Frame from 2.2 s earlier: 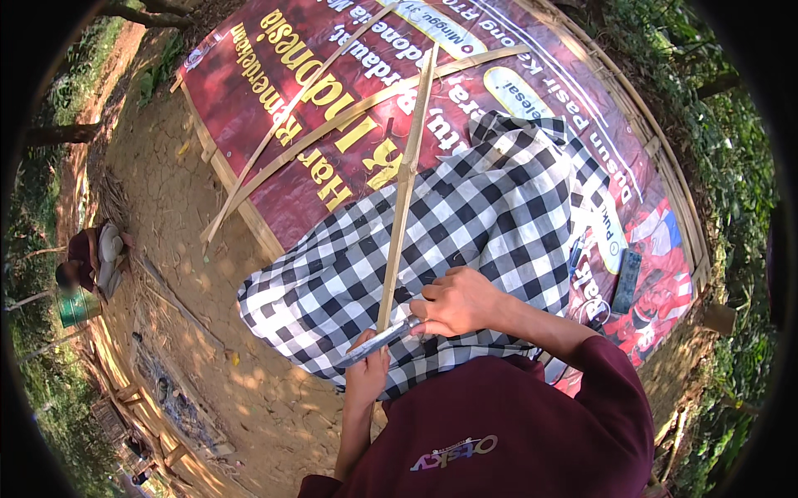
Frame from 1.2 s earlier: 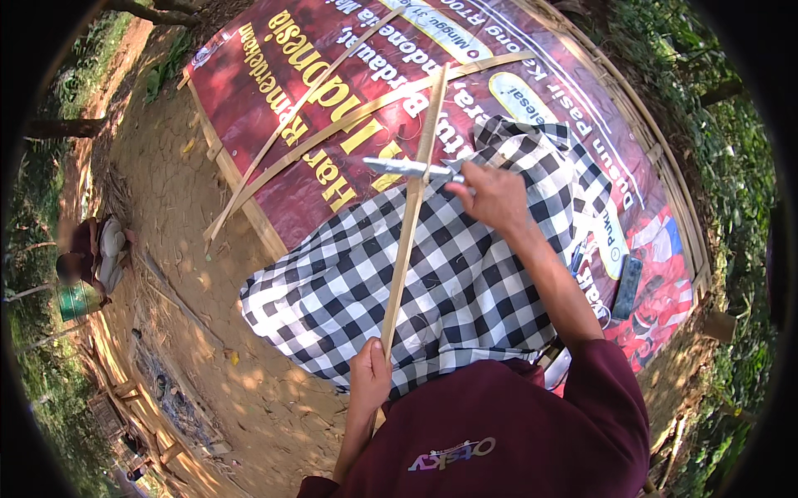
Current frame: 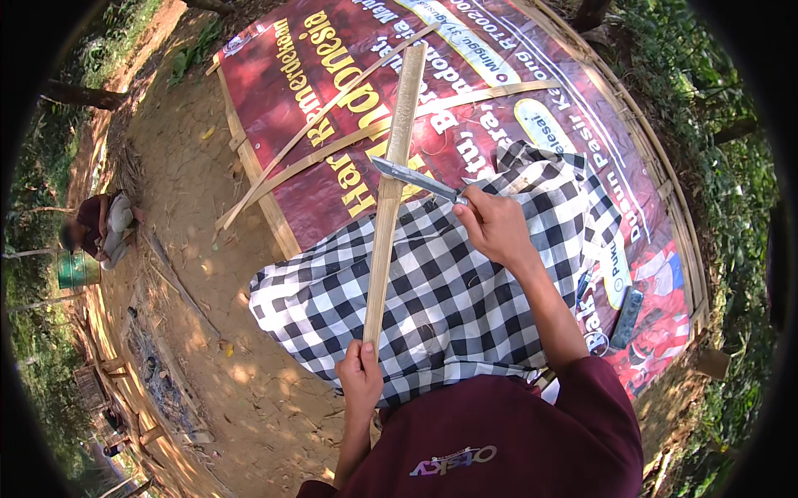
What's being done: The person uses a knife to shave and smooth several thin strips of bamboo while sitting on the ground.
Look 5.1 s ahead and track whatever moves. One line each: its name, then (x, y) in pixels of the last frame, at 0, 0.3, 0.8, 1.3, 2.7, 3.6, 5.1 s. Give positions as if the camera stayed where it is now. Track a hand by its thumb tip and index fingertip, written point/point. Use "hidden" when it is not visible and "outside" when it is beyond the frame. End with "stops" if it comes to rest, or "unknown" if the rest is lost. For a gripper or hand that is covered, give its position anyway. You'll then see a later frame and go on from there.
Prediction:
long flat bamboo strip: (384, 230) (400, 255) (355, 269) (408, 264) (393, 235) (371, 264) (379, 263)
steel-bladed knife: (426, 183) (423, 204) (420, 138) (425, 175) (377, 332) (430, 209) (368, 293)
left hand: (365, 342)/(371, 361) (370, 359)/(377, 380) (357, 367)/(373, 388) (379, 356)/(391, 375) (377, 326)/(395, 350) (364, 340)/(385, 362) (372, 365)/(391, 385)
right hand: (451, 213)/(468, 214) (454, 210)/(474, 209) (443, 168)/(460, 184) (420, 222)/(421, 230) (408, 332)/(428, 322) (454, 241)/(467, 248) (384, 319)/(400, 313)

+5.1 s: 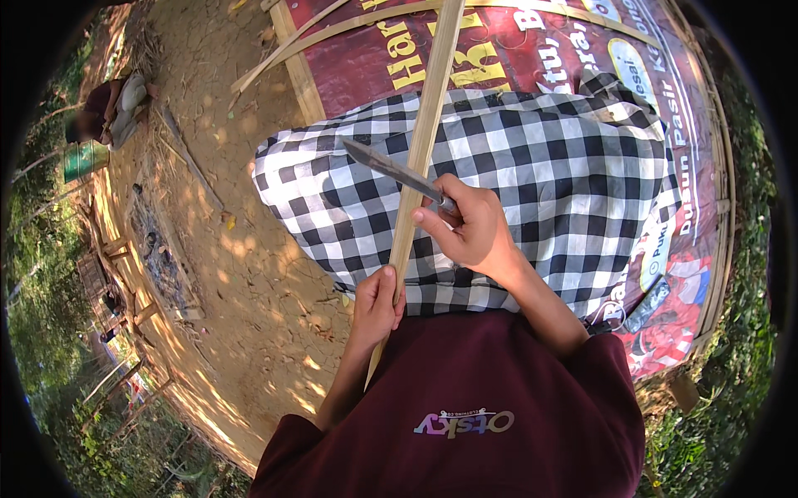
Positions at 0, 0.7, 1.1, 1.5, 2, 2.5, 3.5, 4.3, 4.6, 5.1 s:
long flat bamboo strip: (423, 143) (433, 150) (430, 142) (440, 144) (359, 146) (432, 129) (453, 133) (470, 111) (488, 107) (453, 129)
steel-bladed knife: (405, 176) (514, 107) (433, 216) (405, 248) (544, 97) (389, 235) (526, 111) (419, 240) (425, 215) (494, 127)
left hand: (386, 265)/(402, 292) (393, 272)/(406, 305) (393, 258)/(409, 295) (402, 255)/(414, 290) (350, 260)/(373, 295) (392, 248)/(408, 287) (399, 256)/(411, 295) (414, 245)/(425, 279) (422, 249)/(429, 278) (394, 246)/(409, 284)
right hand: (418, 213)/(440, 211) (528, 144)/(537, 157) (461, 229)/(484, 228) (422, 254)/(463, 240) (538, 132)/(541, 157) (410, 247)/(450, 237) (542, 137)/(561, 160) (438, 248)/(482, 232) (442, 229)/(484, 221) (555, 136)/(569, 160)

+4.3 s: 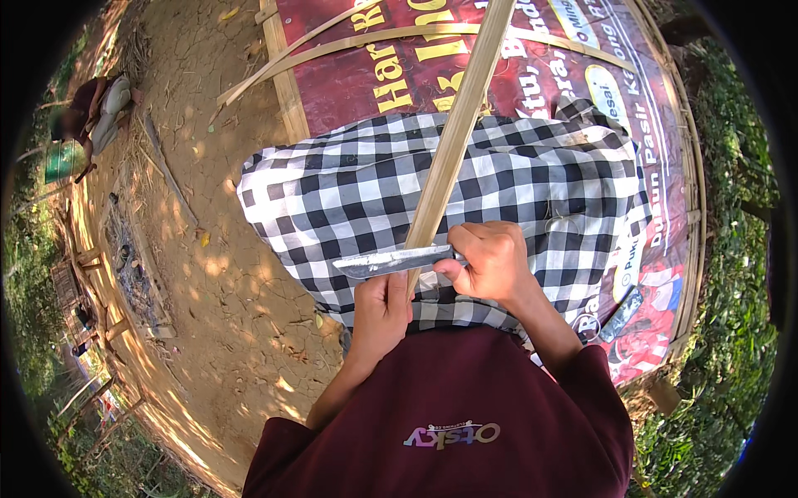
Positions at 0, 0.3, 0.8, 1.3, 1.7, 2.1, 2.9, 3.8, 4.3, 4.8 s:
long flat bamboo strip: (455, 137) (472, 133) (438, 153) (397, 130) (431, 139) (433, 126) (451, 118) (443, 119) (439, 123) (447, 121)
steel-bladed knife: (405, 259) (411, 235) (475, 151) (393, 199) (480, 124) (458, 153) (568, 98) (402, 215) (563, 130) (398, 226)
left hand: (400, 263)/(411, 296) (408, 267)/(414, 295) (380, 265)/(394, 301) (362, 257)/(382, 292) (379, 269)/(393, 308) (377, 260)/(393, 299) (382, 263)/(394, 302) (387, 237)/(396, 284) (379, 253)/(389, 296) (391, 243)/(396, 284)
right hand: (424, 265)/(464, 251) (428, 248)/(466, 240) (532, 159)/(545, 182) (424, 206)/(455, 210) (495, 134)/(524, 146) (476, 174)/(489, 193) (575, 122)/(560, 151) (430, 222)/(461, 215) (559, 159)/(557, 182) (419, 234)/(454, 231)

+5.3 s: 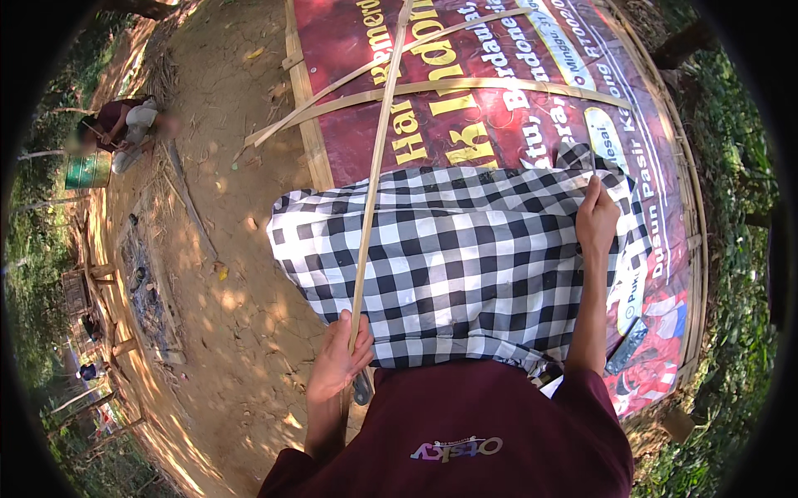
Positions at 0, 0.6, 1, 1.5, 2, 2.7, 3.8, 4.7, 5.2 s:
long flat bamboo strip: (372, 193) (446, 175) (442, 200) (447, 142) (516, 175) (482, 185) (316, 180) (444, 191) (427, 186)
steel-bladed knife: (591, 156) (396, 261) (550, 153) (436, 227) (465, 242) (486, 220) (646, 171) (497, 159) (442, 224)
left hand: (348, 297)/(361, 338) (402, 279)/(406, 318) (392, 296)/(394, 334) (398, 261)/(402, 300) (461, 273)/(454, 305) (440, 274)/(438, 306) (315, 286)/(338, 319) (403, 308)/(405, 341) (386, 285)/(397, 325)
right hand: (582, 178)/(579, 196) (414, 271)/(448, 270) (552, 176)/(552, 199) (462, 252)/(478, 255) (486, 255)/(511, 256) (507, 243)/(514, 260) (648, 186)/(634, 208) (513, 187)/(521, 199) (469, 242)/(484, 245)

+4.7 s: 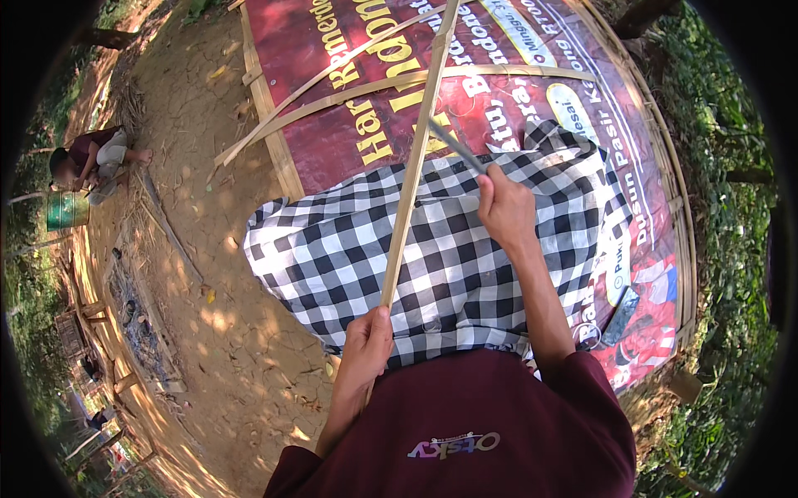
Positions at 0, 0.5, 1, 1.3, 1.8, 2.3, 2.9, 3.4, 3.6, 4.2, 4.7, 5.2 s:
long flat bamboo strip: (409, 187) (391, 185) (433, 191) (406, 188) (422, 166) (441, 153) (448, 165) (440, 188) (455, 165) (452, 172) (484, 170) (475, 167)
steel-bladed knife: (460, 148) (409, 220) (498, 127) (483, 160) (392, 223) (501, 124) (401, 243) (483, 177) (487, 153) (476, 154) (536, 113) (438, 214)
left hand: (383, 309)/(390, 341) (362, 288)/(379, 327) (387, 316)/(394, 353) (373, 303)/(386, 339) (389, 298)/(391, 318) (392, 295)/(388, 314) (401, 290)/(379, 316) (394, 299)/(379, 319) (409, 294)/(395, 316) (405, 290)/(389, 315) (425, 301)/(405, 321) (418, 296)/(401, 317)
right hand: (480, 174)/(490, 184) (438, 234)/(455, 235) (521, 149)/(527, 163) (502, 186)/(511, 199) (423, 228)/(447, 223) (516, 156)/(519, 179) (422, 251)/(455, 241) (504, 186)/(525, 197) (500, 194)/(510, 208) (496, 165)/(515, 176) (528, 152)/(544, 167) (464, 222)/(490, 221)

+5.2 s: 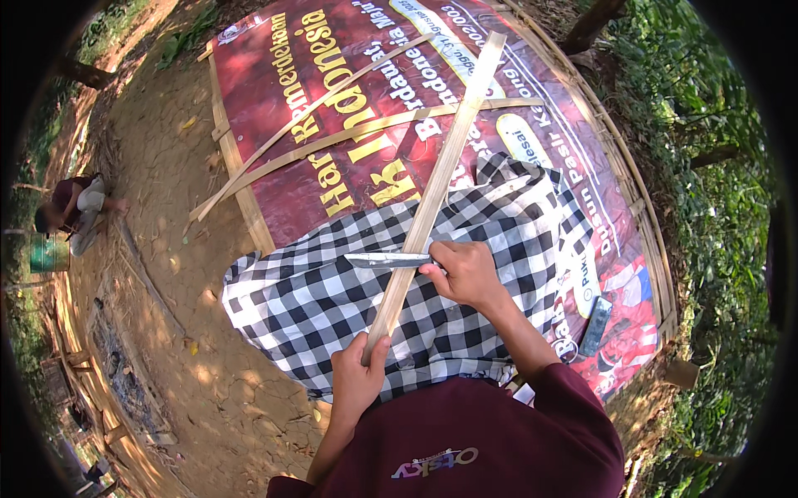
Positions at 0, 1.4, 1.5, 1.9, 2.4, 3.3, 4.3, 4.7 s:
long flat bamboo strip: (428, 212) (435, 206) (434, 205) (430, 190) (423, 205) (400, 206) (404, 204) (396, 204)
steel-bladed knife: (397, 260) (443, 200) (414, 256) (455, 136) (449, 154) (409, 215) (435, 158) (382, 256)
left hand: (387, 337)/(374, 358) (391, 336)/(379, 354) (390, 336)/(379, 354) (383, 333)/(371, 353) (382, 341)/(373, 357) (369, 336)/(366, 353) (370, 341)/(370, 356) (362, 342)/(365, 357)
right hand: (422, 264)/(446, 260) (457, 211)/(477, 217) (440, 243)/(466, 241) (471, 166)/(479, 185) (469, 177)/(478, 188) (445, 243)/(444, 231) (453, 205)/(457, 224) (422, 254)/(440, 243)

